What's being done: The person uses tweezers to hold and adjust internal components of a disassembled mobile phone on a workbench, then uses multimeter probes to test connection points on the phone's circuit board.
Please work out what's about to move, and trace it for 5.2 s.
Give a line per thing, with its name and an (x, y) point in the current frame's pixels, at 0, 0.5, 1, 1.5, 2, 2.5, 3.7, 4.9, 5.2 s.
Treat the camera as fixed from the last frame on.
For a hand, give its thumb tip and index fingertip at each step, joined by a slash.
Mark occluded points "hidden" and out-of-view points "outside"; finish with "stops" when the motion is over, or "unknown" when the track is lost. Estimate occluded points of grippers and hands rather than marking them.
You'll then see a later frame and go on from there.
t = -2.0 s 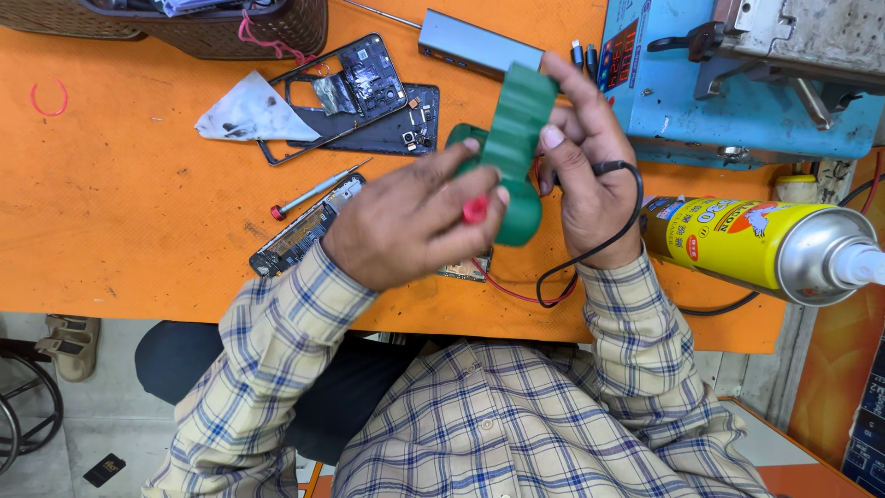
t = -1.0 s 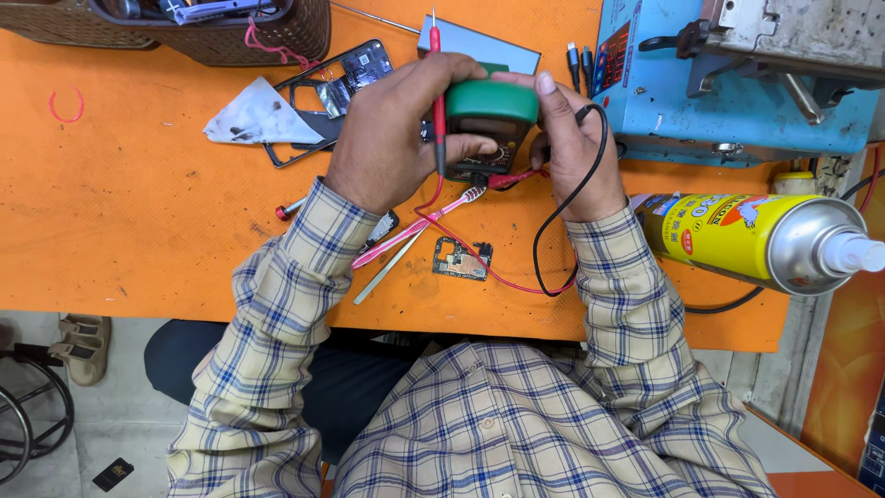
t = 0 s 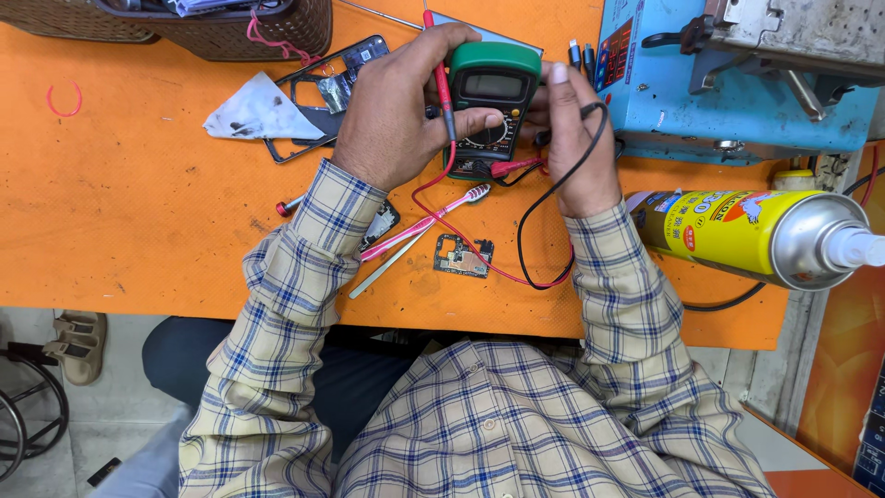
green digital multimeter: (491, 111) (478, 134) stops
red multimeter probe: (440, 77) (344, 214) (404, 370) (428, 303) (429, 303) (430, 290) (413, 308) (427, 314) (431, 319)
black multimeter probe: (564, 126) (592, 223) (570, 310) (556, 279) (550, 303) (555, 286) (536, 304) stops
left hand: (500, 124)/(469, 37) (384, 234)/(370, 133) (442, 373)/(441, 326) (463, 312)/(438, 275) (465, 311)/(437, 271) (467, 308)/(441, 265) (430, 291)/(418, 281) (443, 294)/(431, 287) (447, 293)/(436, 287)
right hand: (562, 67)/(519, 74) (600, 219)/(574, 156) (540, 289)/(529, 276) (523, 278)/(519, 258) (513, 288)/(508, 273) (519, 283)/(517, 267) (505, 284)/(508, 271) (500, 279)/(502, 265) (499, 279)/(501, 265)

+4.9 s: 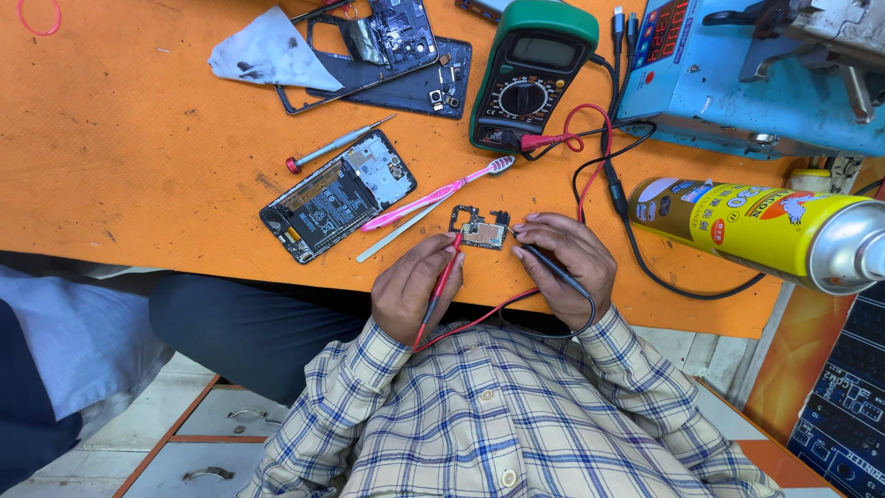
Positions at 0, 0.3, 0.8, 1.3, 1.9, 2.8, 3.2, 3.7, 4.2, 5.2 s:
red multimeter probe: (441, 279) (446, 285) (454, 281) (456, 278) (459, 275) hidden hidden (414, 307) (287, 229) (269, 219)
black multimeter probe: (555, 268) (554, 270) (553, 273) (552, 272) (555, 270) (552, 272) (556, 278) (555, 280) (513, 286) (449, 257)
left hand: (459, 260)/(449, 252) (464, 259)/(454, 252) (470, 257)/(462, 251) (472, 256)/(462, 248) (418, 279)/(445, 254) (488, 317)/(494, 311) (453, 308)/(468, 308) (440, 293)/(435, 290) (308, 199)/(293, 179) (334, 243)/(285, 208)
right hand: (517, 249)/(523, 234) (516, 249)/(522, 234) (516, 250)/(522, 235) (516, 250)/(522, 237) (517, 249)/(524, 236) (516, 253)/(523, 239) (517, 256)/(524, 242) (517, 258)/(525, 246) (473, 261)/(478, 249) (421, 247)/(415, 228)

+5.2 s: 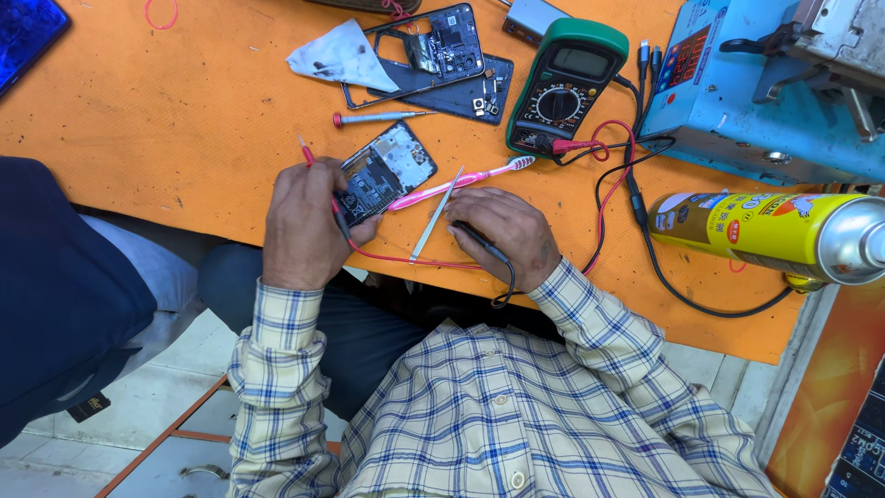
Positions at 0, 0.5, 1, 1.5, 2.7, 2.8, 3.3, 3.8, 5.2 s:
red multimeter probe: (325, 191) (307, 199) (427, 249) (454, 241) (466, 250) (464, 250) (411, 221) (469, 252) (477, 248)
black multimeter probe: (481, 242) (556, 269) (564, 325) (592, 331) (586, 304) (588, 305) (574, 273) (566, 247) (557, 241)
opened phone with exposed battery: (371, 177) (356, 179) (476, 230) (494, 236) (493, 237) (495, 237) (450, 225) (449, 216) (449, 216)
left hand: (377, 222)/(341, 180) (364, 225)/(320, 195) (460, 271)/(434, 229) (485, 278)/(466, 222) (495, 283)/(473, 243) (490, 282)/(474, 241) (444, 254)/(431, 208) (487, 240)/(481, 224) (499, 237)/(491, 231)
right hand: (456, 231)/(453, 212) (514, 252)/(517, 238) (534, 316)/(528, 302) (565, 333)/(558, 317) (555, 301)/(550, 285) (554, 300)/(550, 283) (535, 259)/(539, 243) (529, 238)/(533, 223) (520, 234)/(526, 219)

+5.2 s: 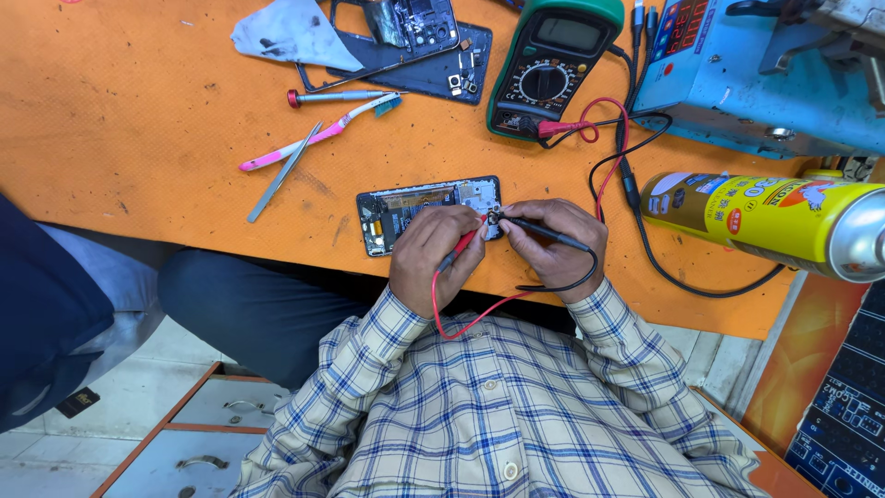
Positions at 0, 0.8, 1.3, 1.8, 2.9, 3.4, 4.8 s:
red multimeter probe: (459, 246) (461, 247) (439, 242) (447, 242) (463, 242) (464, 242) (433, 226)
black multimeter probe: (545, 232) (543, 235) (556, 228) (556, 225) (544, 218) (543, 218) (517, 207)
left hand: (482, 233)/(473, 226) (483, 234)/(472, 228) (465, 226)/(454, 217) (474, 227)/(462, 220) (482, 233)/(472, 221) (483, 232)/(472, 221) (456, 208)/(446, 197)
right hand: (505, 226)/(511, 210) (504, 226)/(509, 212) (511, 222)/(521, 205) (518, 220)/(521, 201) (506, 222)/(510, 206) (505, 222)/(510, 206) (480, 208)/(485, 185)

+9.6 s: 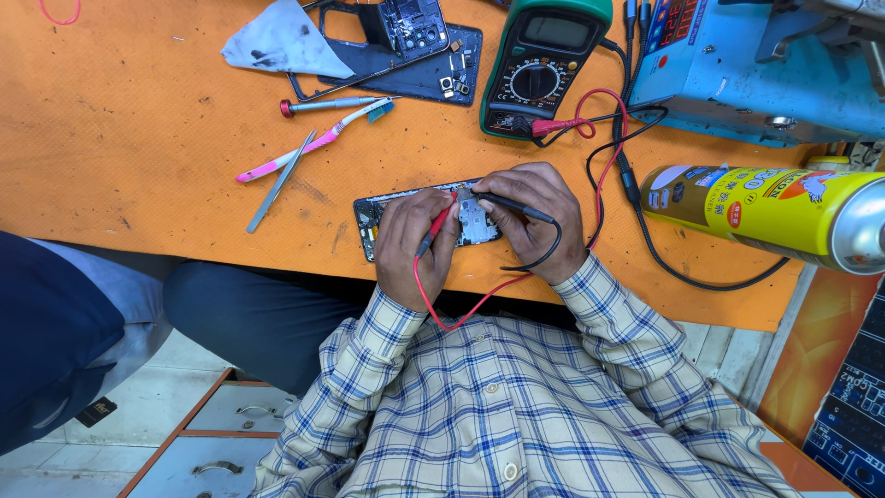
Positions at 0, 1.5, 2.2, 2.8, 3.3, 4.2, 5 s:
red multimeter probe: (436, 227) (435, 227) (419, 244) (361, 278) (344, 296) (452, 268) (452, 268)
black multimeter probe: (514, 206) (515, 206) (521, 207) (535, 281) (528, 286) (538, 267) (532, 241)
left hand: (456, 209)/(445, 199) (456, 211)/(445, 200) (446, 220)/(434, 212) (381, 261)/(353, 255) (381, 272)/(361, 269) (470, 256)/(465, 246) (470, 261)/(467, 249)
right hand: (478, 208)/(482, 187) (481, 208)/(482, 186) (484, 205)/(486, 184) (502, 254)/(517, 244) (494, 257)/(501, 247) (490, 252)/(498, 240) (484, 247)/(493, 233)

